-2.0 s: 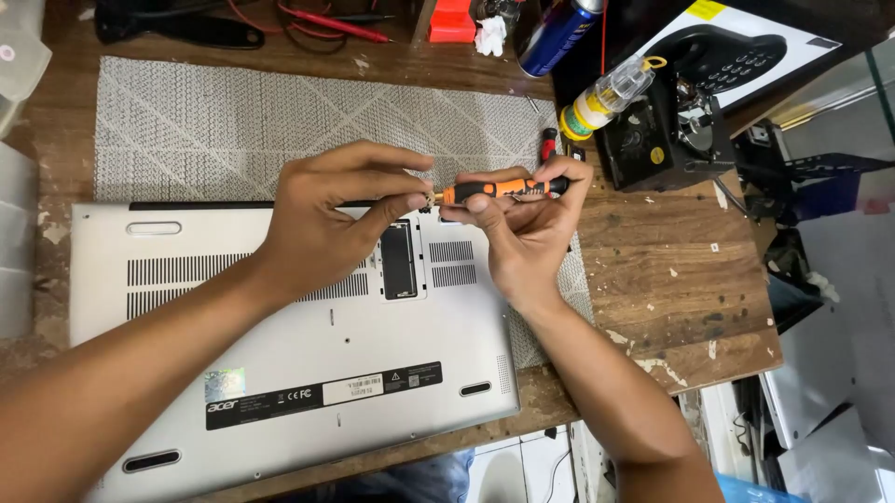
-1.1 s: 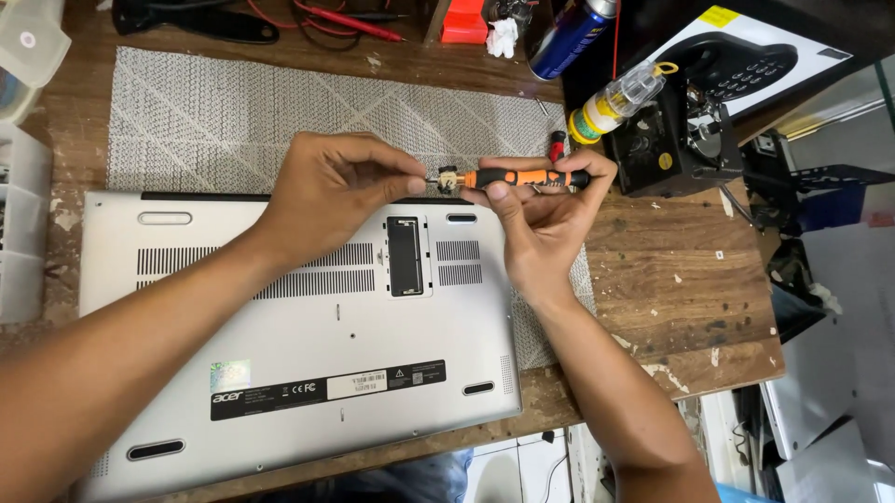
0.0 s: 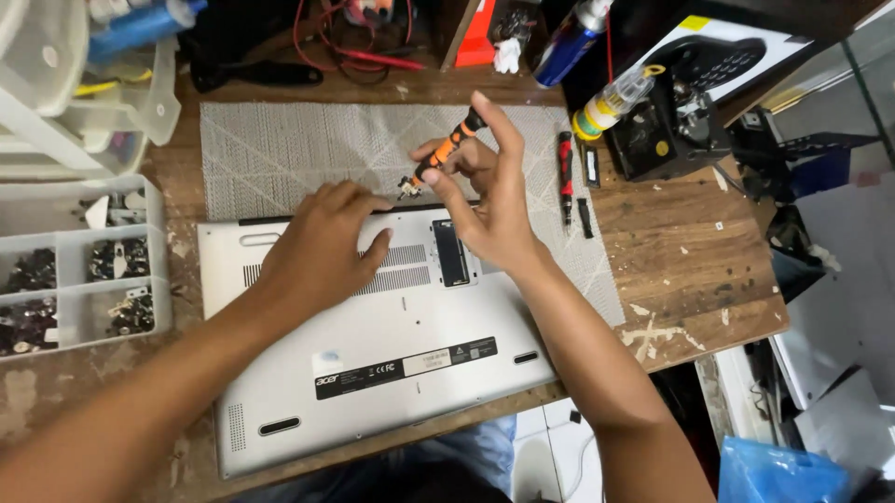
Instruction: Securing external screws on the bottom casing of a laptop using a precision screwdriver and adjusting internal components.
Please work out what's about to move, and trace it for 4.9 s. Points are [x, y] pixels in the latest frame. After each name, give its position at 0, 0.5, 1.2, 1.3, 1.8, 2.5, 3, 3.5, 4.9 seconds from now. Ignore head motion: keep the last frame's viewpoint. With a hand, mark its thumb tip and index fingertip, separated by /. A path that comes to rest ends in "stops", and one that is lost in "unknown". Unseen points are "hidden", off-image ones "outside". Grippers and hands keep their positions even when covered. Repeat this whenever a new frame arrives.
orange and black precision screwdriver: [442, 151] [428, 178] [424, 189] [425, 188] [427, 184] [420, 186] [421, 186] [428, 187] [419, 187]
left hand: [385, 236]/[387, 208] [386, 235]/[385, 222] [385, 235]/[390, 226] [385, 235]/[391, 228] [388, 233]/[389, 224] [386, 231]/[387, 212] stops
right hand: [431, 171]/[482, 98] [418, 198]/[450, 137] [408, 207]/[443, 168] [409, 206]/[449, 167] [411, 207]/[450, 170] [405, 209]/[440, 173] [392, 212]/[441, 172] [404, 205]/[452, 176] [402, 211]/[438, 174]

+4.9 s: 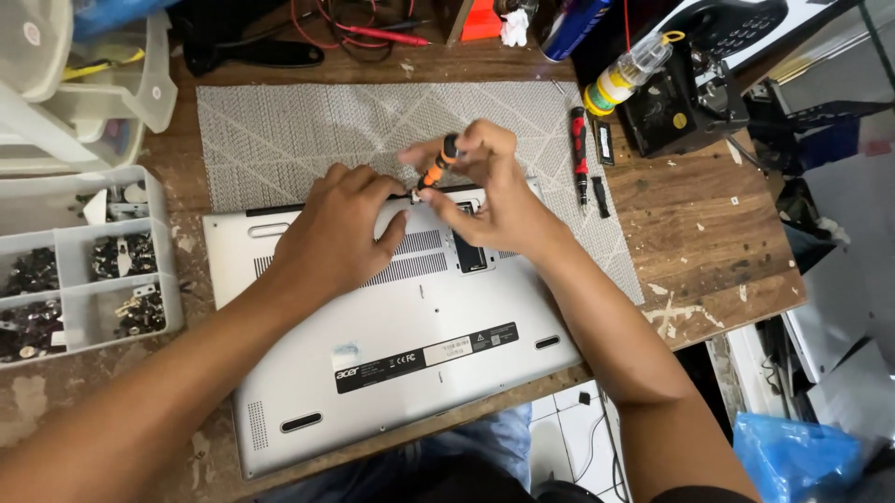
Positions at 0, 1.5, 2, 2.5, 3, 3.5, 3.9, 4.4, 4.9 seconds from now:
orange and black precision screwdriver: [438, 166] [443, 163] [441, 164] [443, 164] [468, 149] [464, 150] [463, 151] [479, 144] [476, 145]
left hand: [403, 217]/[401, 195] [401, 218]/[399, 195] [402, 218]/[400, 197] [402, 218]/[404, 189] [409, 208]/[412, 179] [419, 211]/[428, 189] [411, 196]/[410, 191] [412, 197]/[408, 177] [403, 188]/[406, 165]
right hand: [420, 194]/[459, 151] [418, 186]/[470, 143] [428, 184]/[468, 133] [428, 184]/[470, 128] [446, 164]/[505, 107] [443, 171]/[497, 102] [441, 171]/[497, 108] [462, 156]/[526, 112] [461, 158]/[529, 108]

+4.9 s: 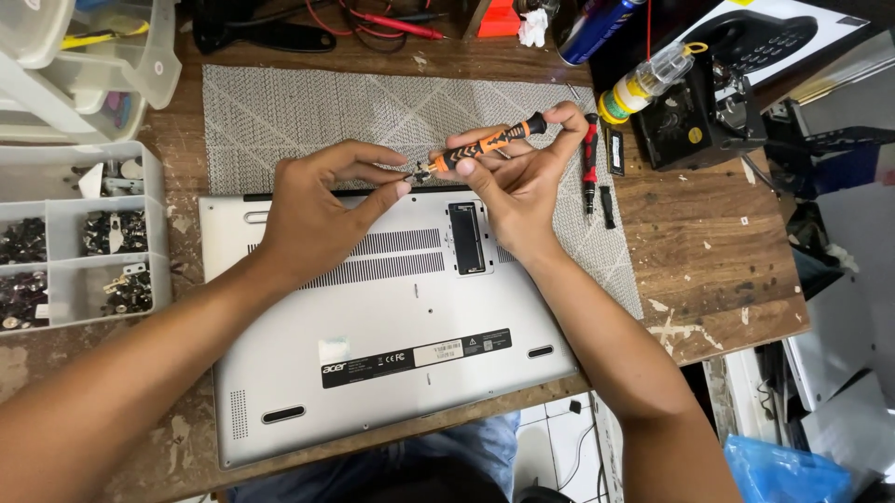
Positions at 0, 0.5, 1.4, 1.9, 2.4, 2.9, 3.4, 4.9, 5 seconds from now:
orange and black precision screwdriver: [481, 147] [480, 143] [620, 132] [606, 138] [599, 141] [593, 144] stops
left hand: [402, 186]/[407, 162] [413, 203]/[407, 155] [530, 237]/[534, 198] [522, 208]/[539, 192] [516, 209]/[533, 193] [498, 200]/[523, 180] [512, 187]/[523, 166] [521, 198]/[532, 170] [521, 197]/[529, 170]
right hand: [464, 159]/[538, 113] [465, 156]/[540, 104] [594, 147]/[660, 93] [583, 155]/[636, 103] [576, 162]/[626, 110] [559, 164]/[627, 124] [551, 155]/[618, 124] [560, 162]/[623, 121] [568, 163]/[620, 123]

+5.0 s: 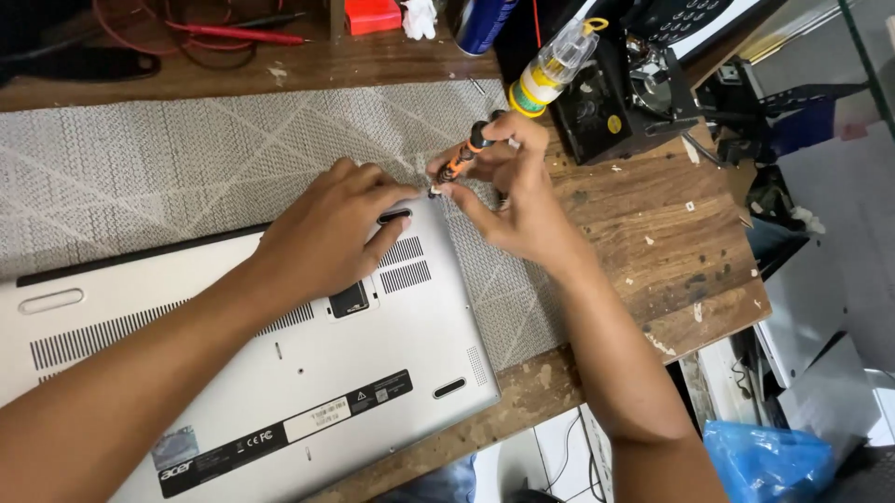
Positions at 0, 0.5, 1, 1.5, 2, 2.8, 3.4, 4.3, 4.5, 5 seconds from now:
orange and black precision screwdriver: [460, 158] [482, 148] [529, 145] [540, 143] [521, 150] [510, 152] [457, 132] [421, 125] [412, 141] [419, 164]
silver Acer laptop: [252, 363] [262, 354] [297, 341] [305, 342] stops
black RAM module: hidden hidden hidden [565, 170] hidden hidden hidden [533, 151] stops
left hand: [407, 225]/[418, 190] [423, 221]/[442, 210] [455, 213]/[471, 198] [459, 212]/[466, 195] [450, 227]/[460, 209] [462, 221]/[462, 190] [414, 128]/[415, 97] [372, 93]/[374, 59] [369, 96]/[376, 60] [388, 111]/[402, 82]
right hand: [448, 183]/[484, 136] [461, 175]/[508, 108] [502, 162]/[559, 110] [508, 152]/[584, 108] [494, 156]/[568, 83] [467, 165]/[544, 107] [485, 155]/[494, 132] [530, 167]/[527, 143] [536, 171]/[530, 142] [577, 74]/[598, 28]

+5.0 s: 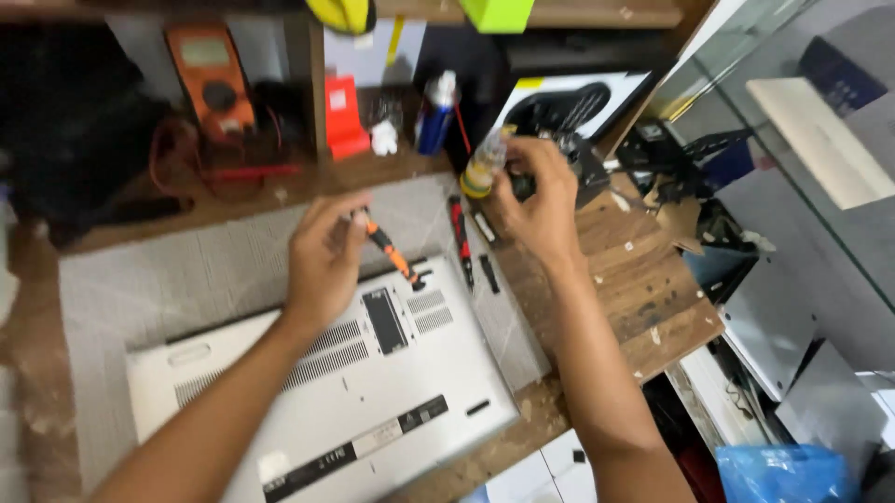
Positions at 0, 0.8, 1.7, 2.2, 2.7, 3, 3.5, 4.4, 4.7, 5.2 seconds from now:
orange and black precision screwdriver: [389, 249] [363, 273] [380, 250] [422, 222] [421, 234] [391, 230] [339, 207] [333, 234] [336, 253] [325, 255]
black RAM module: [484, 225] [484, 225] [484, 225] [484, 225] [484, 225] [484, 225] [484, 225] [452, 232] [390, 276] [388, 244]
small silver cover plate: hidden [547, 21] [361, 257] [371, 246] stops
left hand: [361, 216]/[369, 195] [363, 223]/[372, 202] [346, 202]/[350, 187] [370, 219]/[367, 198] [377, 226]/[379, 217] [376, 221]/[360, 184] [339, 208]/[332, 182] [374, 230]/[373, 226] [388, 240]/[386, 233] [392, 270]/[390, 212]
right hand: [493, 170]/[497, 142] [552, 37]/[538, 25] [361, 273]/[351, 238] [415, 224]/[424, 218] [402, 239]/[407, 221] [405, 238]/[390, 216] [400, 249]/[380, 222] [460, 233]/[452, 232] [390, 276]/[380, 249] [397, 249]/[399, 228]

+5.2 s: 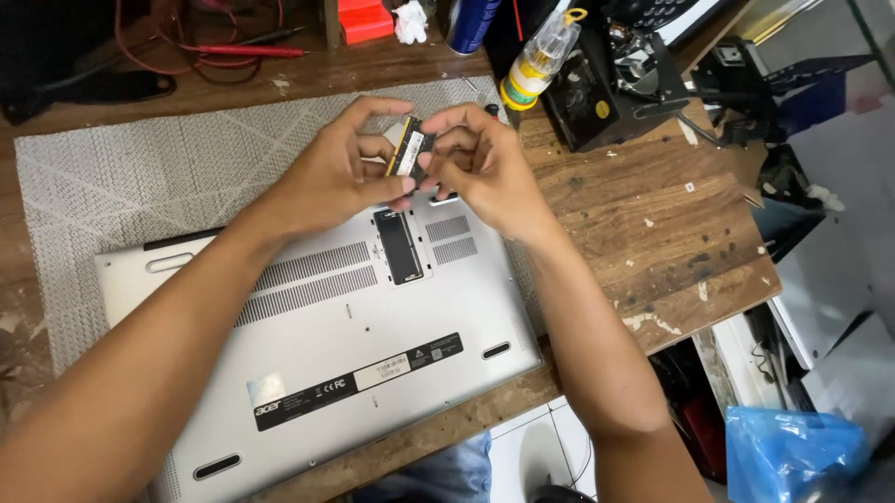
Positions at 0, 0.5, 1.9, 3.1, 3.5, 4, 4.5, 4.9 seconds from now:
black RAM module: [410, 155] [409, 192] [398, 248] stops
left hand: [412, 188]/[415, 114] [395, 207]/[400, 155] [397, 286]/[399, 219] [395, 280]/[401, 229] [392, 272]/[392, 211] [391, 271]/[385, 203] [379, 253]/[382, 195] [384, 251]/[385, 190]
right hand: [419, 162]/[424, 134] [428, 206]/[421, 189] [401, 226]/[390, 207] [409, 238]/[393, 199] [405, 239]/[391, 199] [397, 244]/[393, 195] [405, 246]/[395, 197] [410, 244]/[397, 199]

